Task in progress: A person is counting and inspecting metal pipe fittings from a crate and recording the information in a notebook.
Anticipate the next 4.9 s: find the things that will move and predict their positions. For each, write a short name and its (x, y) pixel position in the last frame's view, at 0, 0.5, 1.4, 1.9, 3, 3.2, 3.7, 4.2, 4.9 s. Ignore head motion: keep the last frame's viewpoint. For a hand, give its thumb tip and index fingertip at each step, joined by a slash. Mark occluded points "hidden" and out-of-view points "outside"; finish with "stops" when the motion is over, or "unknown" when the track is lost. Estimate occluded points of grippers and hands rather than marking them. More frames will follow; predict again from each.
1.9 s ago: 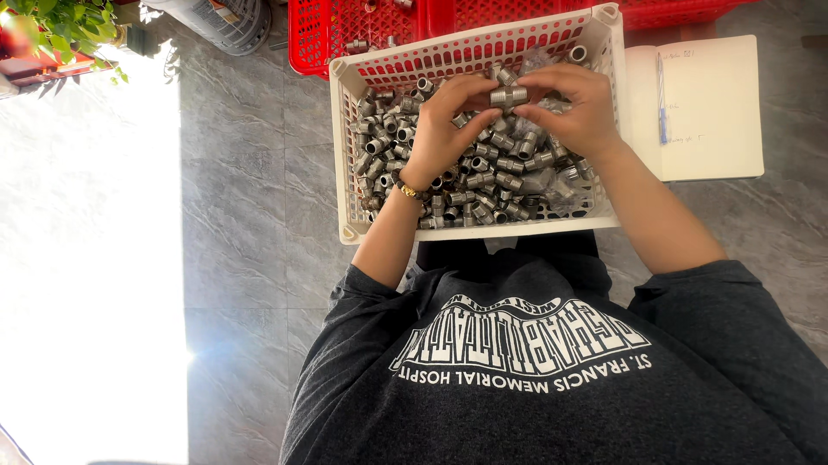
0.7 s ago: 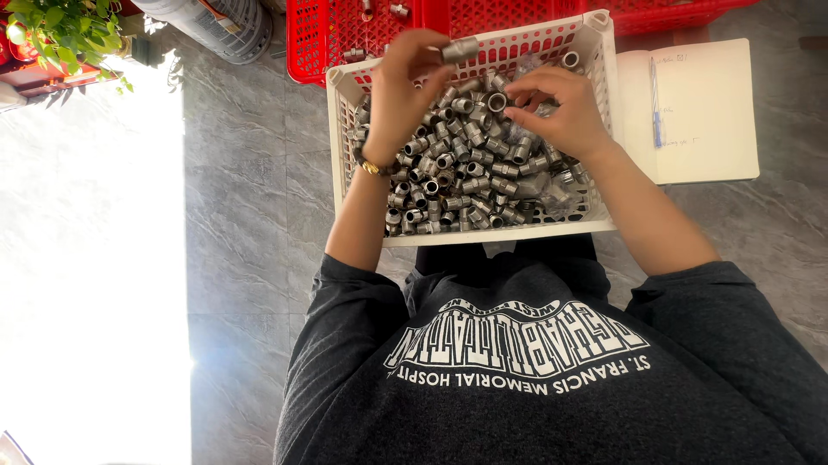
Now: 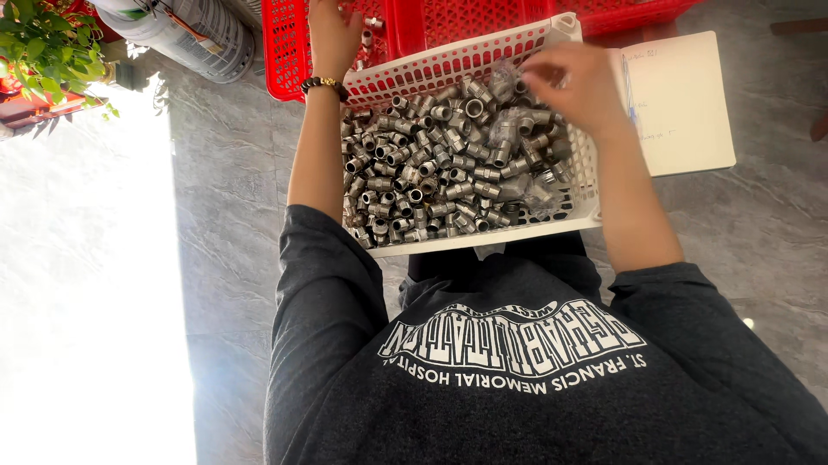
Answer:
silver metal pipe fitting: (393, 48) (372, 42) stops
blue and clear ballpoint pen: (629, 93) (627, 87) (721, 66) (695, 68) (650, 79) (627, 97) (620, 115) stops
left hand: (355, 11)/outside (521, 246)/(526, 233) (527, 238)/(531, 237) (526, 238)/(529, 237) (526, 239)/(526, 239) (525, 240)/(527, 239) (514, 208)/(513, 197) (515, 166)/(492, 170) (463, 133)/(460, 112)
right hand: (521, 77)/(522, 72) (609, 102)/(630, 89) (724, 13)/(717, 39) (672, 44)/(689, 55) (649, 53)/(640, 46) (640, 71)/(624, 64) (628, 74)/(617, 71) (564, 126)/(557, 127) (474, 139)/(469, 100)

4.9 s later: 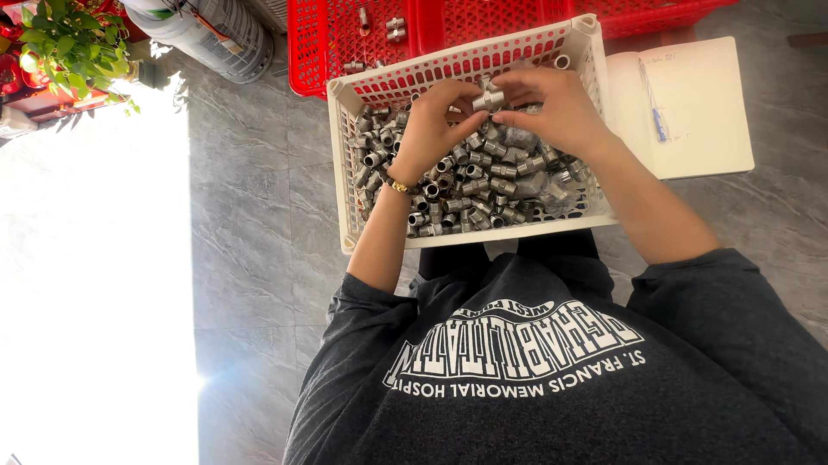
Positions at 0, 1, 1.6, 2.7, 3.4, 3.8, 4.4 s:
silver metal pipe fitting: (488, 99) (481, 122) (486, 112) (489, 106) (481, 95) hidden hidden
left hand: (483, 115)/(481, 95) (477, 131)/(489, 108) (483, 124)/(481, 103) (479, 119)/(479, 107) (471, 109)/(467, 83) unknown
right hand: (494, 122)/(491, 82) (476, 131)/(479, 113) (489, 125)/(491, 98) (500, 111)/(501, 95) (497, 112)/(498, 87) (496, 121)/(493, 118) (540, 76)/(539, 74)

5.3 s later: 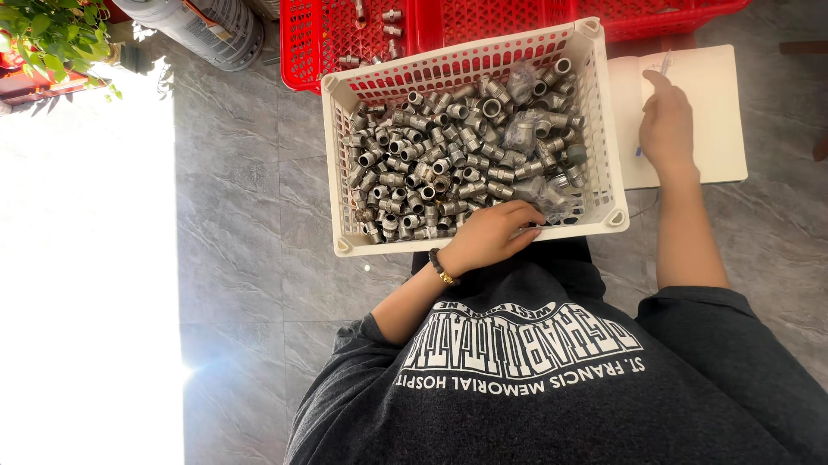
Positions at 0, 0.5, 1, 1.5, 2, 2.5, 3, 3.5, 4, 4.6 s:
blue and clear ballpoint pen: (660, 80) (790, 87) (729, 100) (720, 66) (724, 70) (647, 116) (644, 125) stops
left hand: (537, 231)/(541, 223) (533, 230)/(536, 223) (531, 229)/(532, 222) (528, 226)/(529, 218) (529, 228)/(528, 220) (531, 230)/(530, 226) (458, 169)/(454, 156) (449, 166)/(436, 165) (484, 112)/(485, 87) (483, 118)/(487, 95)
right hand: (664, 109)/(648, 73) (815, 47)/(787, 50) (699, 67)/(713, 78) (692, 54)/(705, 61) (694, 58)/(707, 62) (658, 92)/(639, 81) (662, 71)/(640, 65) (566, 98)/(558, 95) (494, 119)/(491, 83) (494, 119)/(495, 93)

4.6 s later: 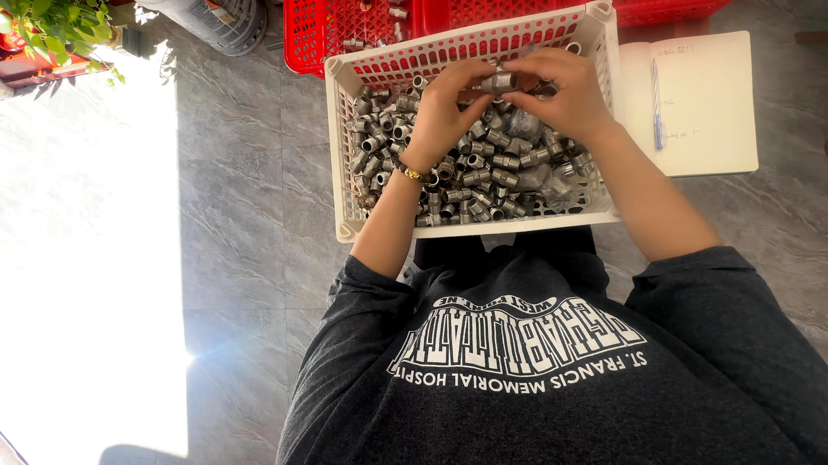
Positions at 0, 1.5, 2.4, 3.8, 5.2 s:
silver metal pipe fitting: (498, 81) (505, 84) (504, 80) outside outside
blue and clear ballpoint pen: (656, 105) (656, 105) (656, 105) hidden (807, 65)
left hand: (490, 96)/(495, 71) (490, 97)/(495, 73) (491, 95)/(492, 70) (457, 72)/(463, 51) (523, 222)/(532, 215)
right hand: (501, 97)/(503, 68) (508, 94)/(511, 68) (513, 93)/(515, 67) (593, 29)/(592, 25) (826, 20)/(788, 39)

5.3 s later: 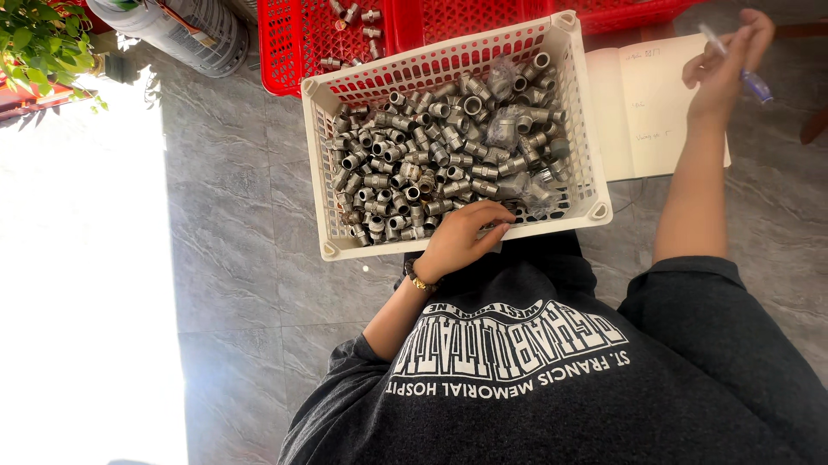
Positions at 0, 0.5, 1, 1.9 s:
blue and clear ballpoint pen: (735, 63) (700, 70) (697, 71) (625, 96)
right hand: (747, 27)/(729, 24) (673, 45)/(686, 61) (676, 44)/(686, 60) (654, 75)/(628, 52)

